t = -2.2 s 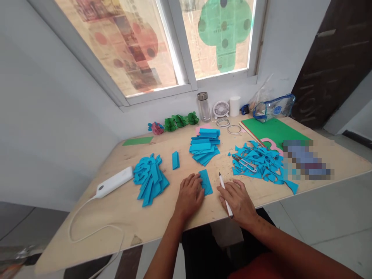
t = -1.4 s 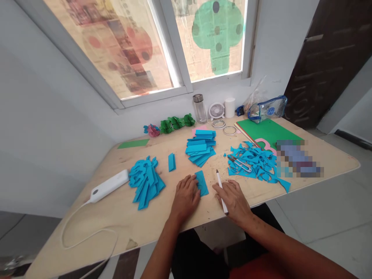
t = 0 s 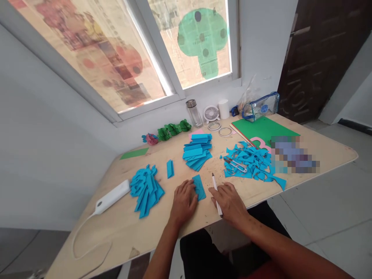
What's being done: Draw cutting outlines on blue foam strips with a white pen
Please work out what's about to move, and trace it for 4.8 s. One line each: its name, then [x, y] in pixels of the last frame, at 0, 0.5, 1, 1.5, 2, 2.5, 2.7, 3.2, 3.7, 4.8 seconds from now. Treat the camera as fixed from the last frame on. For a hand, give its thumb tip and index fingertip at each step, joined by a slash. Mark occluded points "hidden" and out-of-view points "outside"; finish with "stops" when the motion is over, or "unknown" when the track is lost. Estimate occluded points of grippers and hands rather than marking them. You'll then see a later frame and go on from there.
white pen: [217, 195] [206, 187] [204, 188] [204, 188] [204, 189] [204, 187] [205, 187] [204, 186] [203, 188] hidden
right hand: [214, 199]/[209, 191] [203, 191]/[197, 184] [206, 196]/[199, 189] [208, 195]/[201, 191] [207, 193]/[200, 190] [206, 192]/[199, 187] [207, 194]/[200, 189] [207, 196]/[198, 188] [207, 197]/[199, 191] unknown

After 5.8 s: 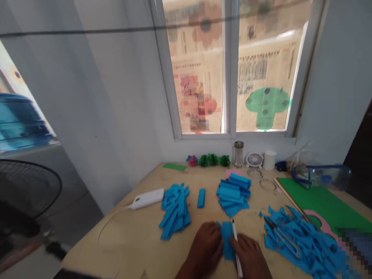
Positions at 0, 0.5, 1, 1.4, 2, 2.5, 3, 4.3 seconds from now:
left hand: [221, 241]/[223, 240] [224, 241]/[226, 238] [225, 244]/[229, 239] [228, 250]/[231, 235] [229, 248]/[230, 235] [229, 249]/[231, 234] [229, 248]/[230, 233] [229, 248]/[228, 238]

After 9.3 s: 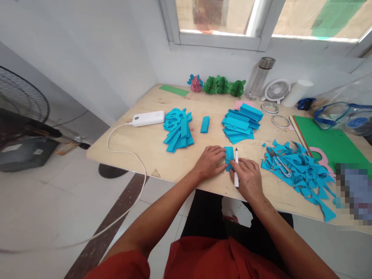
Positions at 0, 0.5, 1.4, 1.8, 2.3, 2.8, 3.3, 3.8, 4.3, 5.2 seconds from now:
white pen: [236, 167] [236, 168] [237, 168] [237, 168] [237, 168] [238, 168] [237, 168] [248, 152] [246, 152] [242, 158]
right hand: [232, 170]/[228, 162] [232, 170]/[229, 163] [233, 170]/[230, 164] [232, 170]/[230, 164] [232, 170]/[230, 165] [233, 171]/[231, 167] [233, 171]/[230, 165] [245, 149]/[239, 145] [238, 149]/[234, 151] [233, 152]/[229, 150]

